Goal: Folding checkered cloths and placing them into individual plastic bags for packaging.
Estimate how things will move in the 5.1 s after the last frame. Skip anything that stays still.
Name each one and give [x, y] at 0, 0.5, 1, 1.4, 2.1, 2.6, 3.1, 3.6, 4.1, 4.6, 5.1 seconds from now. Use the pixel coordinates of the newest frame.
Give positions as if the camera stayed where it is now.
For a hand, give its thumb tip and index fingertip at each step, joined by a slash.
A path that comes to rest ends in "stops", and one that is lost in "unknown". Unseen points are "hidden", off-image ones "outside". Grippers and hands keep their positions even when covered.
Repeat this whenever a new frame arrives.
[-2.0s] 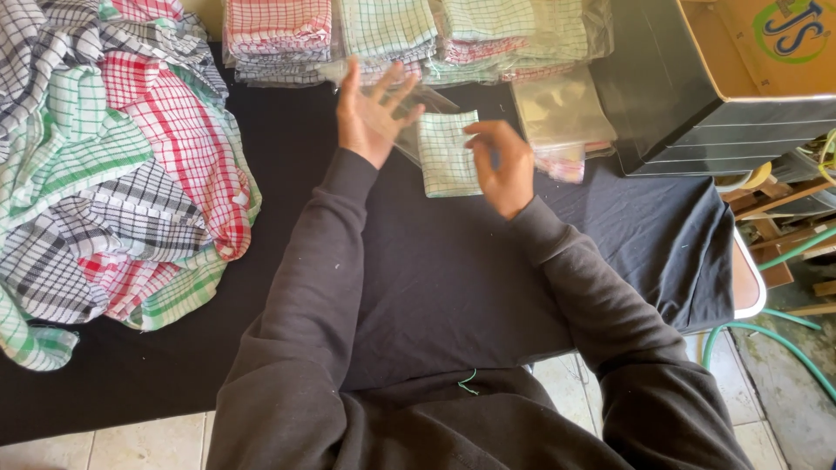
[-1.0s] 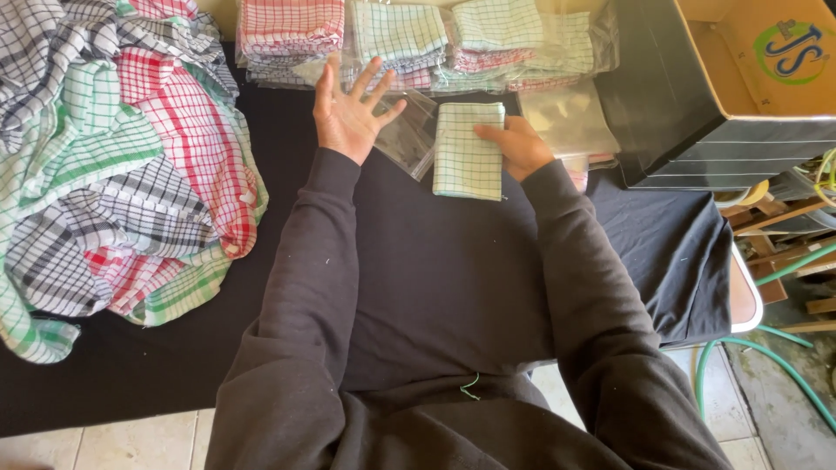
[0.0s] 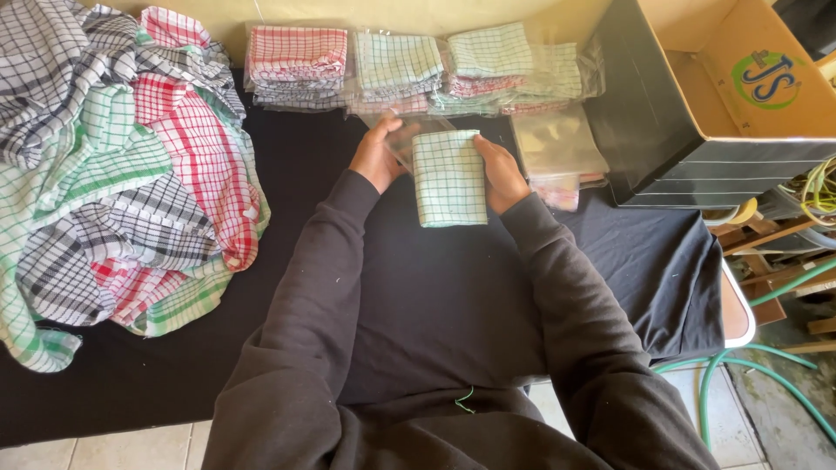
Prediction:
folded green checkered cloth: [451, 178] [441, 184] [444, 183] [442, 184] [445, 178] [436, 166] [432, 148] [424, 129] [421, 120] [422, 113] [436, 112]
clear plastic bag: [409, 131] [425, 91] [422, 93] [423, 103] [424, 114] [415, 109] [415, 108] [415, 109] [413, 108] [417, 106] [426, 97]
left hand: [399, 120]/[398, 105] [423, 129]/[425, 97] [431, 148]/[432, 116] [424, 148]/[426, 120] [424, 137]/[435, 131] [428, 133]/[427, 116] [419, 125]/[425, 116] [418, 120]/[425, 107] [422, 129]/[424, 110] [433, 137]/[432, 108] [458, 156]/[457, 125]
right hand: [472, 134]/[457, 145] [460, 139]/[449, 144] [467, 138]/[458, 150] [461, 152]/[474, 144] [464, 151]/[460, 147] [462, 153]/[465, 136] [464, 150]/[474, 132] [466, 147]/[477, 134] [463, 147]/[479, 143] [461, 144]/[465, 148] [458, 148]/[452, 138]

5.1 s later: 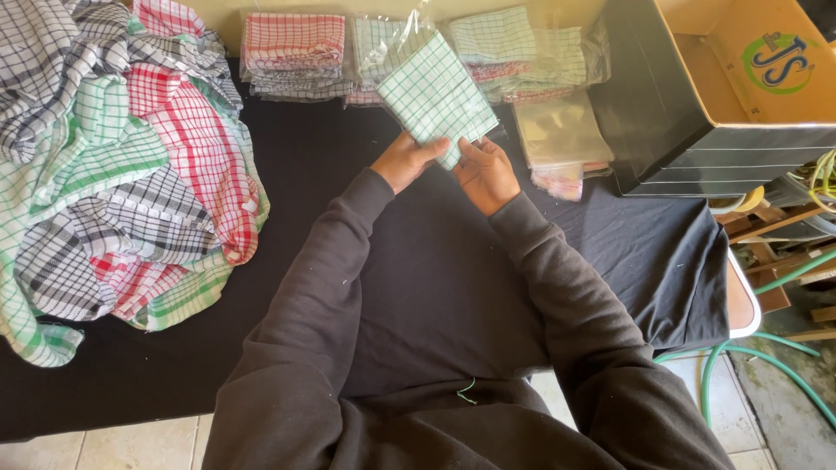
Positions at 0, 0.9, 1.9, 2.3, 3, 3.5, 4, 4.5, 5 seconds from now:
folded green checkered cloth: [436, 99] [400, 136] [423, 123] [440, 106] [448, 106] [434, 144] [417, 94] [459, 128] [450, 156]
clear plastic bag: [426, 84] [399, 140] [438, 140] [448, 115] [456, 113] [444, 145] [437, 91] [469, 119] [456, 144]
left hand: [460, 145]/[458, 113] [375, 93]/[427, 78] [406, 94]/[443, 92] [398, 91]/[407, 91] [372, 84]/[406, 89] [413, 125]/[414, 129] [382, 93]/[387, 87] [407, 110]/[429, 107] [467, 117]/[452, 125]
right hand: [459, 137]/[453, 126] [411, 178]/[402, 150] [443, 158]/[437, 125] [451, 137]/[456, 114] [466, 130]/[455, 122] [470, 153]/[468, 146] [528, 104]/[528, 96] [504, 109]/[501, 100] [482, 117]/[476, 120]

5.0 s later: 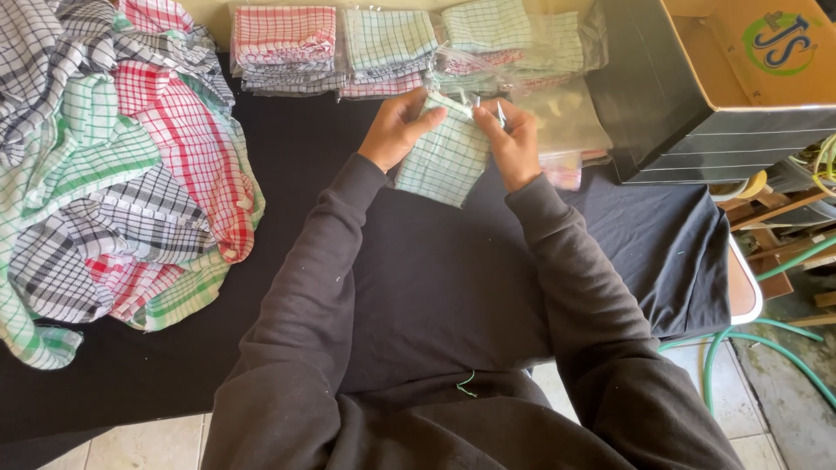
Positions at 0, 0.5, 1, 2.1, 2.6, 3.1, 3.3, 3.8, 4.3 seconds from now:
folded green checkered cloth: [444, 149] [453, 141] [432, 142] [483, 83] [557, 16] [557, 31] stops
clear plastic bag: [449, 137] [457, 130] [440, 132] [492, 72] [571, 15] [566, 30] [565, 27] stops
left hand: [460, 109]/[445, 118] [454, 136]/[434, 131] [420, 113]/[418, 119] [373, 99]/[380, 103] [380, 106]/[388, 114] [381, 109]/[390, 117] stops
right hand: [476, 109]/[470, 112] [483, 105]/[480, 108] [478, 117]/[475, 114] [514, 81]/[518, 66] [580, 21]/[613, 7] [574, 52]/[591, 58] [566, 55]/[574, 46] [500, 71]/[489, 44] [472, 82]/[460, 52]

